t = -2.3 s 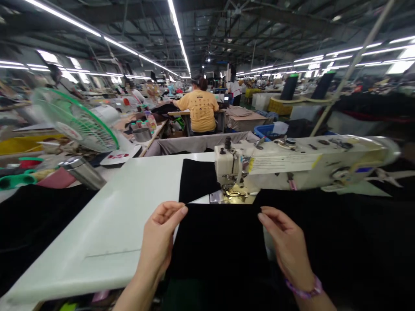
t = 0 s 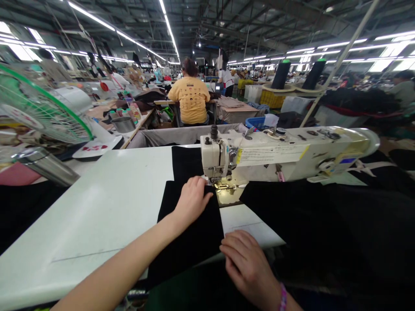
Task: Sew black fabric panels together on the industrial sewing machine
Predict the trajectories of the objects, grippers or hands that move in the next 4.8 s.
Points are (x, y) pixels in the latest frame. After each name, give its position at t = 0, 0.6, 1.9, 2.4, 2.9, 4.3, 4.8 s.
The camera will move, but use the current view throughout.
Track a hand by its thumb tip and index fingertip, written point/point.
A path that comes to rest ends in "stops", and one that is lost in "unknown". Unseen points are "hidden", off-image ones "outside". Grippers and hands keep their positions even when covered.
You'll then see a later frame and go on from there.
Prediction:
black fabric panel: (189, 232) (187, 193) (184, 171) stops
black fabric panel: hidden hidden (225, 263) (214, 256) (206, 252) (212, 236) (209, 238)
left hand: (210, 198)/(210, 195) (211, 220)/(221, 221) (200, 305)/(216, 267) unknown
right hand: (232, 256)/(218, 251) (237, 214)/(231, 212) (272, 246)/(229, 196) unknown

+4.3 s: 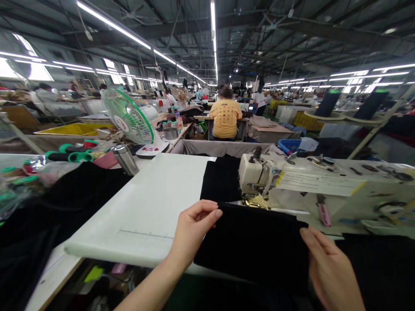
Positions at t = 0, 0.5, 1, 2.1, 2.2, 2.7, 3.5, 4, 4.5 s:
black fabric panel: (252, 244) (249, 245) (258, 241) (227, 250) (227, 249) (228, 230) (231, 202) (225, 181) (230, 185)
left hand: (224, 212)/(221, 212) (220, 206)/(216, 207) (215, 205)/(204, 200) (239, 206)/(239, 206) (236, 206)/(237, 206) (241, 196)/(241, 192) (247, 238)/(253, 240) (244, 207)/(246, 212) (271, 245)/(274, 213)
right hand: (299, 231)/(296, 225) (298, 230)/(299, 225) (296, 228)/(296, 224) (262, 283)/(253, 278) (268, 285)/(255, 278) (264, 268)/(253, 265) (333, 252)/(332, 246) unknown

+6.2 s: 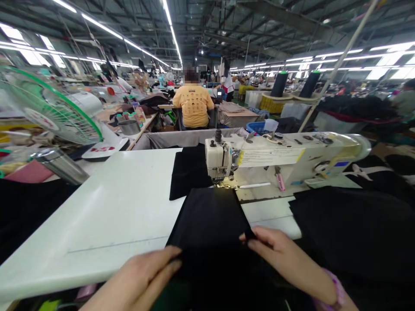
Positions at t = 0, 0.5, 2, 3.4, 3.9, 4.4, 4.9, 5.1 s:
black fabric panel: (211, 238) (211, 220) (219, 226) (192, 243) (195, 231) (197, 220) (194, 195) (193, 184)
right hand: (248, 241)/(245, 250) (233, 200)/(235, 201) (253, 195)/(252, 195) (232, 256)/(225, 258) (234, 249)/(225, 249) (232, 242)/(222, 241) (252, 216)/(247, 212) (295, 210)/(298, 209)

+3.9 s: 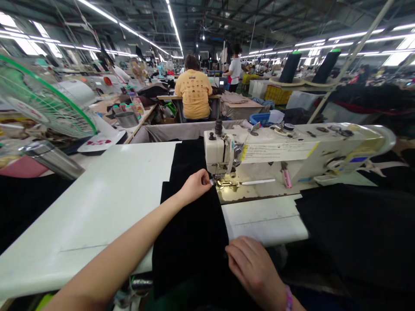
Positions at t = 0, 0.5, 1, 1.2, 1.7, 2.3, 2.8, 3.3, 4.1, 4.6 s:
black fabric panel: (191, 235) (193, 223) (190, 195) (189, 183) (185, 164) (185, 169) stops
black fabric panel: hidden hidden hidden hidden hidden (255, 257) (237, 242) (259, 242) (222, 246) (208, 248)
left hand: (208, 185)/(207, 184) (211, 186)/(211, 181) (214, 230)/(223, 228) (215, 214)/(220, 216) (211, 187)/(214, 191) (256, 257)/(257, 215) (201, 221)/(223, 213) (204, 214)/(200, 223) unknown
right hand: (234, 253)/(224, 253) (232, 245)/(221, 244) (254, 217)/(249, 212) (302, 210)/(305, 209) unknown

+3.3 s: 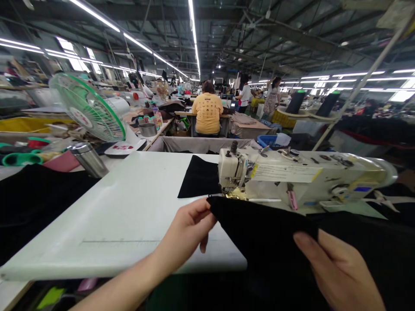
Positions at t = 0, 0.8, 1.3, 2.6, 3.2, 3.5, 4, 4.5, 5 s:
black fabric panel: (269, 242) (235, 248) (220, 250) (221, 233) (220, 235) (219, 234) (223, 232) (224, 228) (226, 229)

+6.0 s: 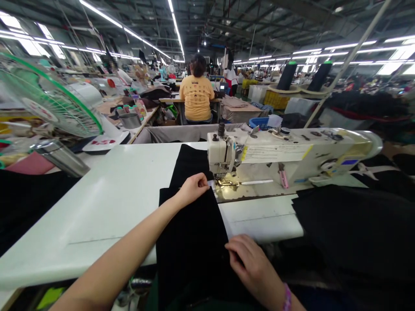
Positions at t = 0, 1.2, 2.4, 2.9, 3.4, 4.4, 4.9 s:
black fabric panel: (191, 238) (194, 202) (189, 167) (179, 167) (185, 168) stops
black fabric panel: hidden hidden (330, 228) (325, 235) (317, 248) (220, 230) (218, 237)
left hand: (207, 189)/(205, 189) (219, 243)/(229, 244) (214, 185)/(217, 186) (198, 182)/(206, 180) (240, 232)/(244, 194) (216, 207)/(225, 196) unknown
right hand: (237, 253)/(226, 252) (233, 238)/(220, 233) (322, 214)/(325, 218) unknown

